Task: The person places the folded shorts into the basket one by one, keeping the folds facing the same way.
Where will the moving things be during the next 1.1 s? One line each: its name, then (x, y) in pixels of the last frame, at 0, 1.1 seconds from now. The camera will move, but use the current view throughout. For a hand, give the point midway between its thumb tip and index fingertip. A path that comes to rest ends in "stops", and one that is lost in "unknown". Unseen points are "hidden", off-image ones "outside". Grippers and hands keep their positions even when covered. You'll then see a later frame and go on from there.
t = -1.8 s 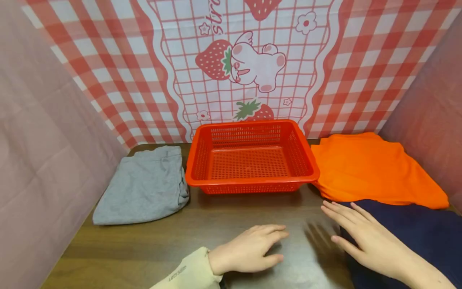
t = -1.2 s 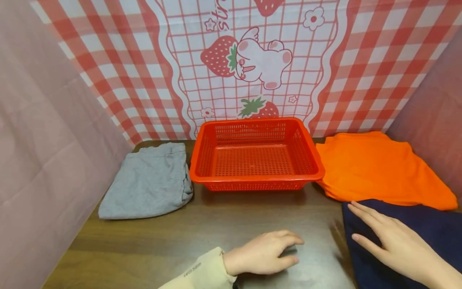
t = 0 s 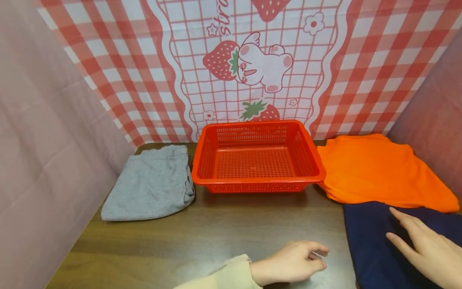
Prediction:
left hand: (331, 256) (346, 257)
right hand: (388, 218) (415, 213)

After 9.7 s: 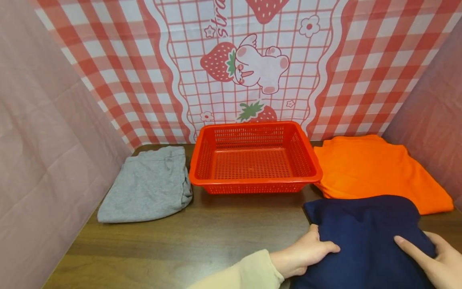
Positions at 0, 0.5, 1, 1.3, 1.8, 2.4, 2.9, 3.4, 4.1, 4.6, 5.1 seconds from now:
folded navy blue shorts: (368, 246) (362, 242) (355, 239) (353, 238) (353, 236) (352, 231) (350, 229) (345, 225) (328, 209) (321, 200) (313, 193)
left hand: (334, 236) (331, 232) (326, 223) (324, 221) (323, 218) (323, 209) (321, 206) (320, 201) (304, 184) (294, 175) (284, 168)
right hand: (406, 235) (405, 231) (398, 229) (396, 229) (391, 230) (390, 229) (386, 222) (375, 212) (357, 193) (354, 185) (350, 178)

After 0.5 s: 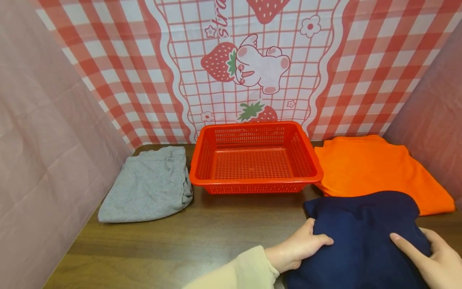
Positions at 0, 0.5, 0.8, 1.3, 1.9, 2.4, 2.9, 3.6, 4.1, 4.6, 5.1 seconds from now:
folded navy blue shorts: (363, 242) (356, 239) (354, 238) (353, 236) (353, 232) (351, 229) (346, 226) (329, 210) (322, 200) (314, 193) (302, 188)
left hand: (332, 232) (327, 224) (324, 222) (324, 218) (323, 209) (322, 207) (321, 202) (304, 184) (295, 175) (285, 168) (273, 163)
right hand: (406, 232) (399, 229) (397, 229) (392, 230) (391, 230) (387, 223) (376, 212) (358, 194) (355, 185) (350, 178) (341, 168)

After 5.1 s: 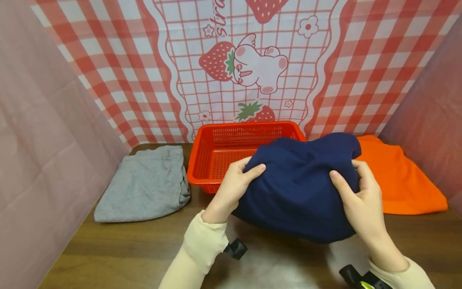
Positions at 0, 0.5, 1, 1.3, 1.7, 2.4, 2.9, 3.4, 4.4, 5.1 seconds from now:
folded navy blue shorts: (299, 188) (292, 183) (287, 180) (282, 177) (278, 175) (272, 171) (271, 169) (269, 167) (267, 165) (263, 162)
left hand: (271, 162) (264, 161) (259, 158) (255, 157) (251, 153) (245, 150) (242, 148) (238, 146) (235, 146) (231, 143)
right hand: (338, 168) (331, 162) (325, 159) (321, 156) (317, 153) (309, 152) (309, 150) (311, 148) (311, 144) (305, 138)

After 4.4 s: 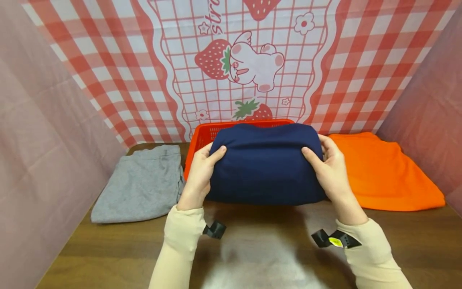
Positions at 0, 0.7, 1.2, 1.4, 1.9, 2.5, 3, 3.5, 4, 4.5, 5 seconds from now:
folded navy blue shorts: (264, 164) (260, 161) (258, 159) (257, 161) (255, 159) (255, 154) (253, 151) (251, 146) (250, 141) (250, 141) (250, 145)
left hand: (231, 145) (227, 142) (228, 140) (227, 141) (225, 138) (224, 131) (223, 128) (221, 123) (220, 120) (220, 121) (222, 128)
right hand: (307, 142) (302, 136) (299, 131) (297, 130) (295, 127) (293, 121) (292, 118) (290, 114) (288, 112) (287, 113) (285, 118)

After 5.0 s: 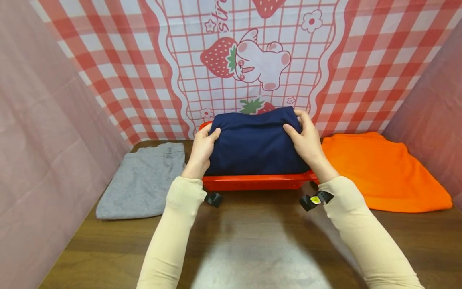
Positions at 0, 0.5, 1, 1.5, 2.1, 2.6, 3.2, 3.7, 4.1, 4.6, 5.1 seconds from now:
folded navy blue shorts: (255, 144) (252, 149) (252, 152) (251, 155) stops
left hand: (227, 127) (226, 132) (226, 137) (225, 137) (229, 145) (229, 150) (229, 151) (226, 146) (225, 142) (247, 154) (246, 163)
right hand: (291, 118) (286, 124) (284, 131) (283, 135) (281, 140) (281, 146) (282, 150) (279, 148) (279, 144) (268, 152) (266, 158)

